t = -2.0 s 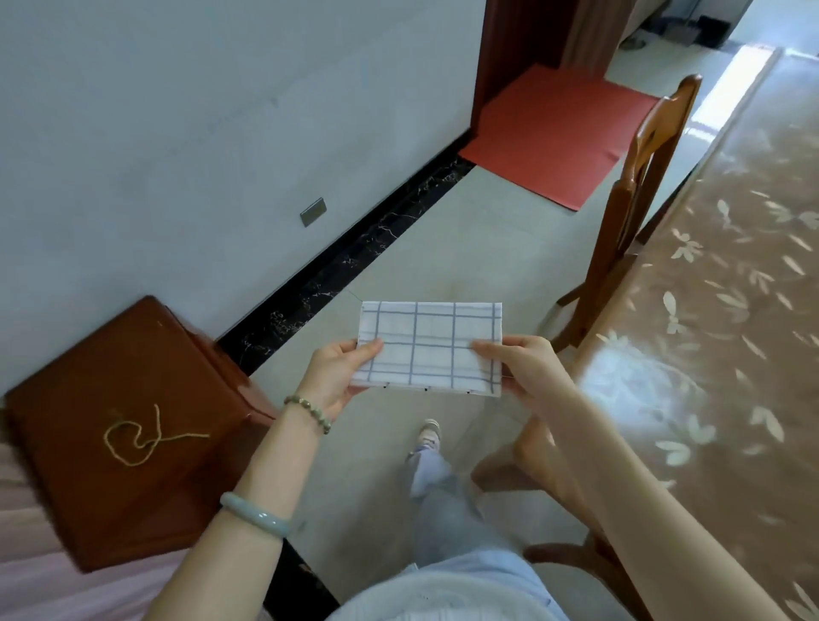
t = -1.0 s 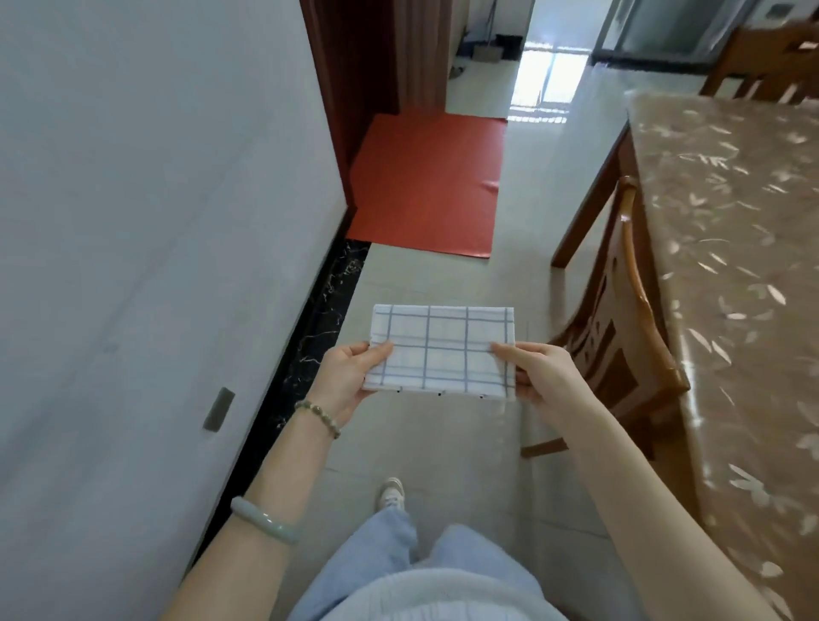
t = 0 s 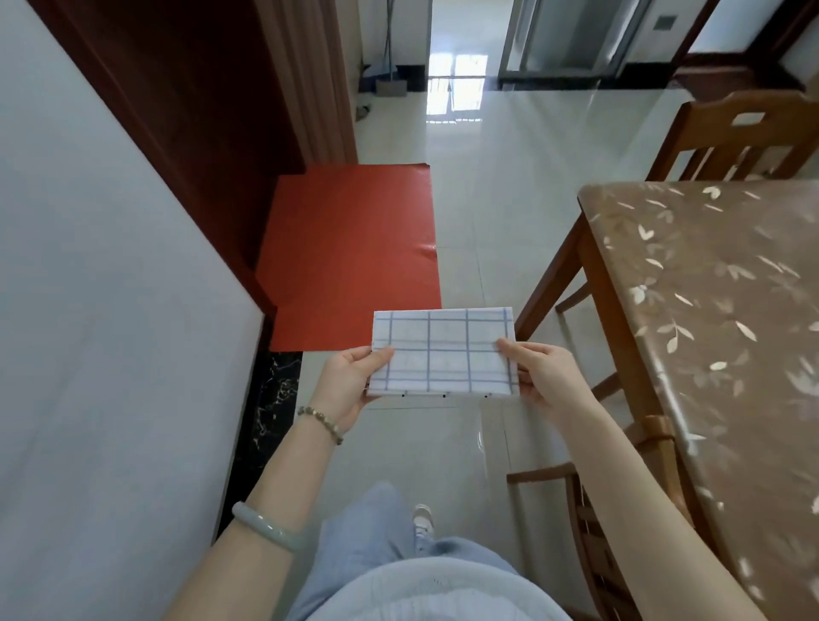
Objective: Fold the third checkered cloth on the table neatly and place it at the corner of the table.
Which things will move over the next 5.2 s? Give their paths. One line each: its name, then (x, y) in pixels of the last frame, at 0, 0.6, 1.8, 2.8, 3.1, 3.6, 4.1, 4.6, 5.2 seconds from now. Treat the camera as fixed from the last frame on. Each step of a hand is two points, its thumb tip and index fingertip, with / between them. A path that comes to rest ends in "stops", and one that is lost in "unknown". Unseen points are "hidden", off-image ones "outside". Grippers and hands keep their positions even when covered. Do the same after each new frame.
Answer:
white checkered cloth: (443, 352) (447, 183) (605, 69) (775, 59) outside outside outside outside outside
left hand: (393, 353)/(398, 355) (410, 158)/(415, 161) (589, 32)/(591, 36) (772, 19)/(771, 20) outside outside outside outside outside
right hand: (497, 342)/(496, 348) (484, 158)/(481, 169) (641, 50)/(636, 56) (808, 39)/(795, 51) outside outside outside outside outside

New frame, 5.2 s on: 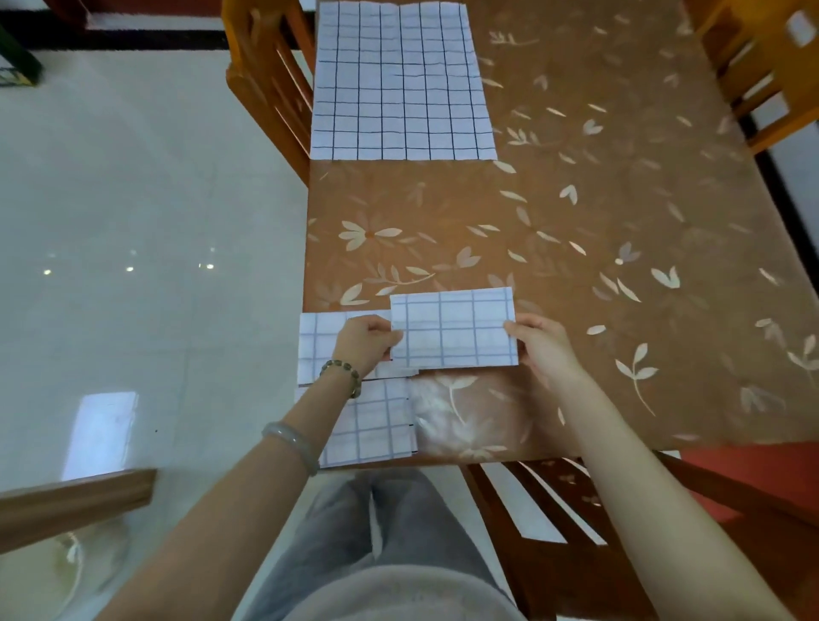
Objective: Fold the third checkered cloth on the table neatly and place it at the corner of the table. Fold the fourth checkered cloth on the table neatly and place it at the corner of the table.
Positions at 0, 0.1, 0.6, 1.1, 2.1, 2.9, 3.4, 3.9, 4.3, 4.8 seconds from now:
white checkered cloth: (453, 329) (449, 326) (465, 316) (465, 315) (463, 305) stops
left hand: (398, 333)/(393, 337) (396, 329)/(390, 333) (417, 314)/(413, 324) (426, 322)/(413, 297) (93, 302)/(86, 235) (63, 115)/(48, 60) outside outside outside outside
right hand: (503, 329)/(500, 326) (499, 327)/(495, 323) (518, 319)/(516, 312) (516, 317)/(523, 295) (188, 300)/(220, 233) (142, 113)/(181, 66) outside outside outside (370, 26)/(409, 25)

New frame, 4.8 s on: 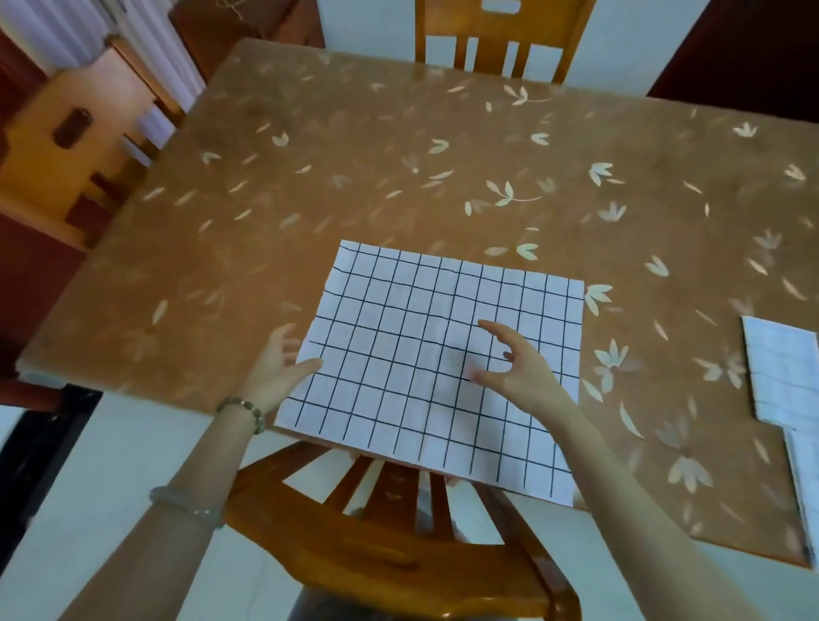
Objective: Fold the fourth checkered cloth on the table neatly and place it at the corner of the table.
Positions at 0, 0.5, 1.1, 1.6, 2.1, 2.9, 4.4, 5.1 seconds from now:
white checkered cloth: (442, 359) (439, 353) (430, 344) (416, 338) (459, 344) (483, 363) stops
left hand: (323, 358)/(295, 323) (345, 330)/(314, 313) (323, 300)/(310, 310) (312, 275)/(298, 292) (452, 289)/(441, 311) (462, 323)/(453, 292) (447, 363)/(431, 327) (444, 429)/(436, 369)
right hand: (468, 371)/(477, 321) (437, 385)/(461, 319) (429, 380)/(450, 316) (417, 376)/(435, 314) (490, 308)/(479, 310) (525, 347)/(550, 351) (549, 382)/(561, 374) (440, 403)/(451, 374)

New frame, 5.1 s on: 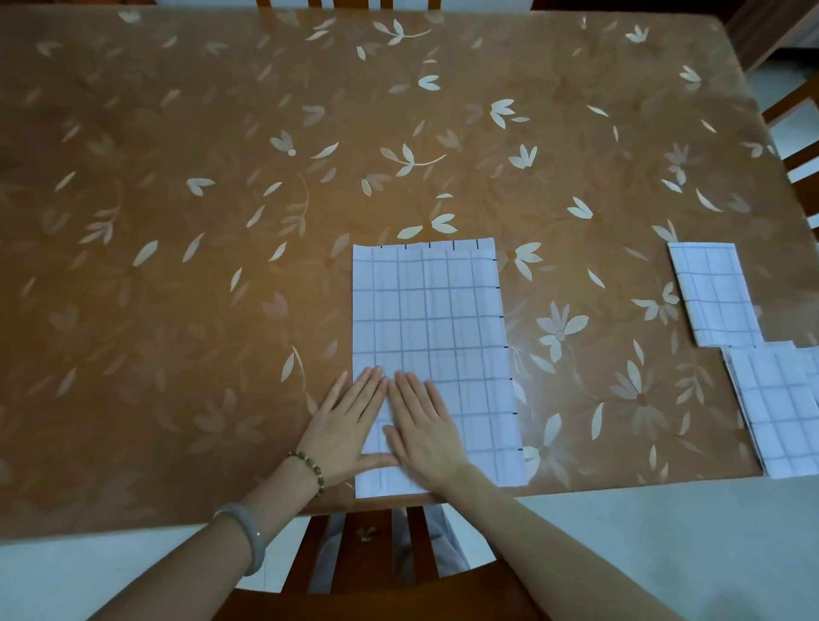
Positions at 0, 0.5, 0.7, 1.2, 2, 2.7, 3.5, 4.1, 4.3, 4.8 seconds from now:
white checkered cloth: (431, 362) (431, 360) (431, 360) (431, 360) (431, 360) (432, 359) (432, 390) (435, 411) (433, 415) (433, 418)
left hand: (399, 454)/(376, 385) (399, 415)/(383, 359) (394, 344)/(375, 308) (392, 332)/(370, 289) (398, 293)/(383, 251) (375, 261)/(347, 237) (381, 337)/(381, 335) (358, 432)/(343, 411) (355, 440)/(348, 433) (355, 451)/(345, 447)
right hand: (388, 425)/(393, 386) (456, 389)/(471, 352) (411, 342)/(416, 312) (473, 321)/(493, 291) (465, 273)/(483, 243) (465, 308)/(475, 285) (552, 275)/(496, 306) (496, 417)/(503, 414) (495, 429)/(505, 433) (491, 448)/(520, 452)

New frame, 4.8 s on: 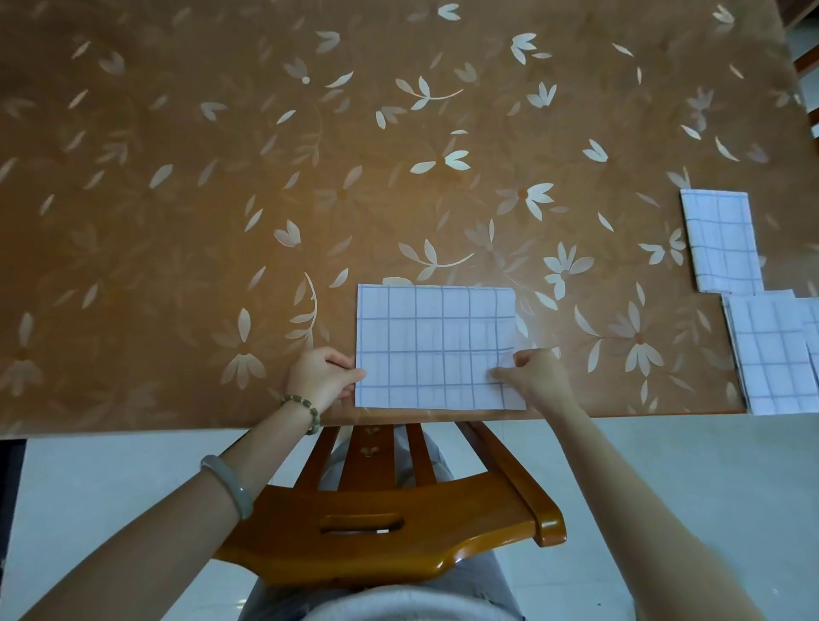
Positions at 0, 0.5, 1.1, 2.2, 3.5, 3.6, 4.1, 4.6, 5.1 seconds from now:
white checkered cloth: (438, 347) (438, 347) (438, 349) (438, 349) (394, 332) (397, 333) (422, 335) stops
left hand: (363, 371)/(354, 367) (367, 354)/(347, 354) (411, 330)/(402, 290) (395, 332)/(378, 288) (343, 331)/(337, 285) (347, 333)/(343, 280) (421, 331)/(415, 273) (413, 317)/(406, 274) (412, 362)/(411, 282)
right hand: (492, 376)/(519, 377) (497, 358)/(521, 357) (412, 320)/(422, 294) (484, 326)/(498, 296) (381, 364)/(384, 292) (379, 365)/(384, 290) (440, 288)/(430, 293) (453, 298)/(455, 301) (460, 292)/(465, 287)

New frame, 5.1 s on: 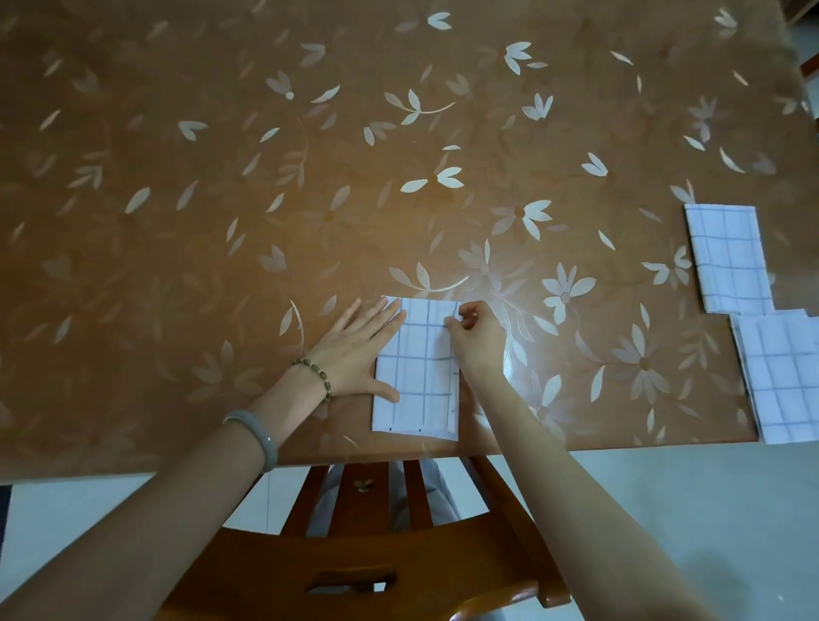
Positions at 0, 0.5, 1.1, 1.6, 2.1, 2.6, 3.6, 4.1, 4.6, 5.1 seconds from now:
white checkered cloth: (418, 368) (418, 366) (418, 366) (418, 366) (418, 366) (418, 366) (421, 367) (411, 398) (435, 498) outside
left hand: (404, 396)/(403, 308) (391, 358)/(389, 325) (385, 427)/(387, 365) (404, 355)/(395, 291) (379, 467)/(384, 392) (402, 353)/(384, 300) (398, 372)/(376, 352) (398, 373)/(411, 367) (368, 522)/(378, 478) (636, 586)/(640, 579)
right hand: (454, 318)/(460, 312) (404, 332)/(400, 306) (432, 341)/(451, 307) (432, 338)/(451, 304) (433, 339)/(451, 305) (432, 338)/(450, 307) (430, 378)/(431, 348) (452, 349)/(454, 312) (524, 476)/(525, 481) outside

